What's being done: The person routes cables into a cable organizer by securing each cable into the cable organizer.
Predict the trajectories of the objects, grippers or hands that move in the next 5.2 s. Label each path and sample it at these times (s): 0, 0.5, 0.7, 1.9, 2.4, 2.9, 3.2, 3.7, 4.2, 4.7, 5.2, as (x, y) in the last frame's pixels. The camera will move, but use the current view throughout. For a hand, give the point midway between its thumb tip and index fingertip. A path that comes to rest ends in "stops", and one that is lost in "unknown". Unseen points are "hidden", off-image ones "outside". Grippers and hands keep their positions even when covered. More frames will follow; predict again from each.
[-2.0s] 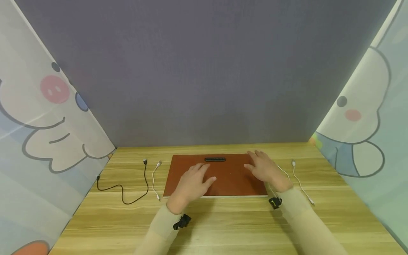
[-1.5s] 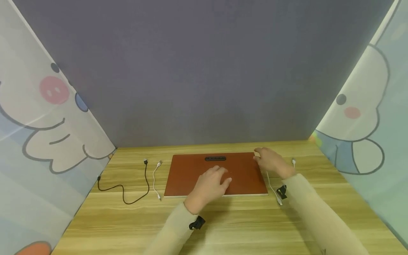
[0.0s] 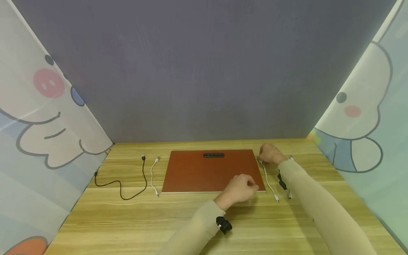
white USB cable: (266, 180) (266, 182) (266, 183) (268, 181) (269, 181) (267, 180) (265, 179) (259, 176) (251, 172) (241, 170) (233, 167)
left hand: (260, 191) (265, 198) (265, 203) (273, 211) (272, 210) (266, 210) (266, 208) (259, 203) (251, 200) (241, 195) (232, 191)
right hand: (261, 160) (267, 164) (267, 164) (268, 165) (266, 165) (267, 164) (265, 160) (259, 154) (250, 151) (240, 146) (231, 143)

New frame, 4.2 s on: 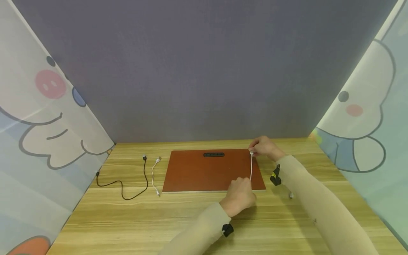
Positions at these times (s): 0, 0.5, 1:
white USB cable: (251, 173) (241, 170) (233, 167)
left hand: (251, 201) (241, 196) (232, 191)
right hand: (251, 151) (240, 147) (231, 143)

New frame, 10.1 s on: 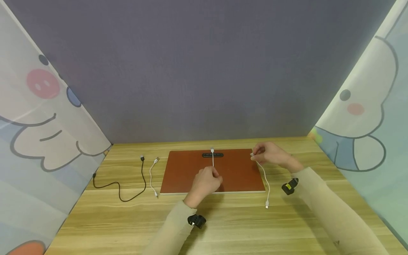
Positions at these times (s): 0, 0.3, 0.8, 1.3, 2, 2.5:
white USB cable: (265, 177) (258, 177) (248, 174) (242, 171) (232, 164) (226, 159)
left hand: (220, 182) (230, 178) (242, 186) (242, 191) (234, 185) (227, 180)
right hand: (254, 159) (248, 158) (242, 155) (239, 149) (231, 139) (224, 134)

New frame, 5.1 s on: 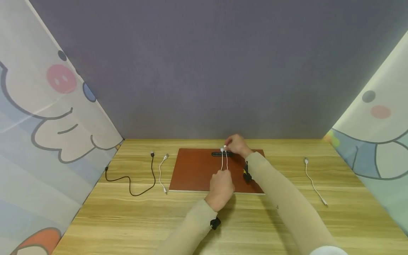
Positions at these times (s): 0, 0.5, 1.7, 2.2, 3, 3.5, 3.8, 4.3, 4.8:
right hand: (225, 149) (226, 149) (247, 145) (272, 139) (303, 146) (313, 163) (313, 164) (306, 164) (290, 160)

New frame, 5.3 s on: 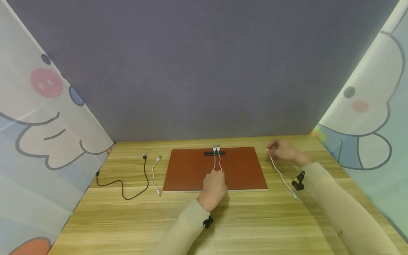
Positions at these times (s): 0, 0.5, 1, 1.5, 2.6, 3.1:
white USB cable: (281, 175) (269, 177) (257, 179) (244, 175) (233, 166) (231, 159)
left hand: (222, 188) (222, 188) (231, 183) (244, 184) (236, 179) (235, 179)
right hand: (269, 153) (256, 153) (244, 154) (235, 150) (232, 138) (229, 132)

